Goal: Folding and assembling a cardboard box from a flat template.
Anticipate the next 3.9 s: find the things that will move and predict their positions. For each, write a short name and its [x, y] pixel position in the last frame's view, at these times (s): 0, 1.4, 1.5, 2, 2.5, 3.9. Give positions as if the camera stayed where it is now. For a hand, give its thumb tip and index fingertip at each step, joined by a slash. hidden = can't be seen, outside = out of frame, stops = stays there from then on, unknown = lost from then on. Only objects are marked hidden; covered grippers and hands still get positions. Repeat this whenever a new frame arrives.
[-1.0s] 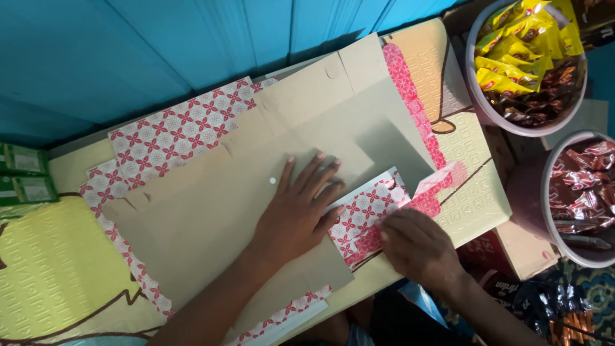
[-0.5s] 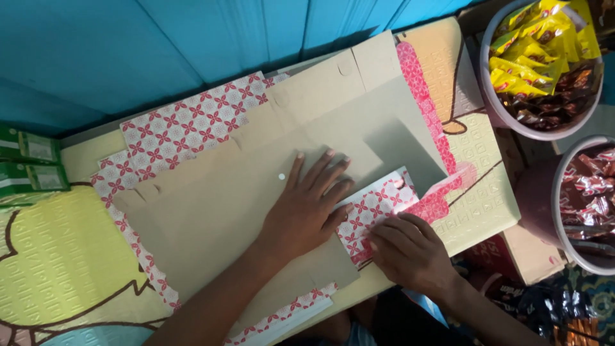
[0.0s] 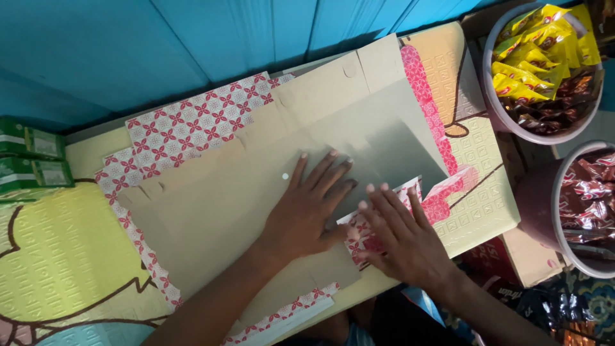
left hand: [362, 233]/[352, 183] [364, 242]/[353, 180] [366, 240]/[354, 180] [365, 237]/[353, 178] [357, 220]/[354, 180] [362, 229]/[351, 156]
right hand: [356, 255]/[363, 207] [383, 270]/[385, 234] [396, 288]/[396, 260] [377, 265]/[367, 201] [390, 230]/[383, 171] [415, 300]/[411, 250]

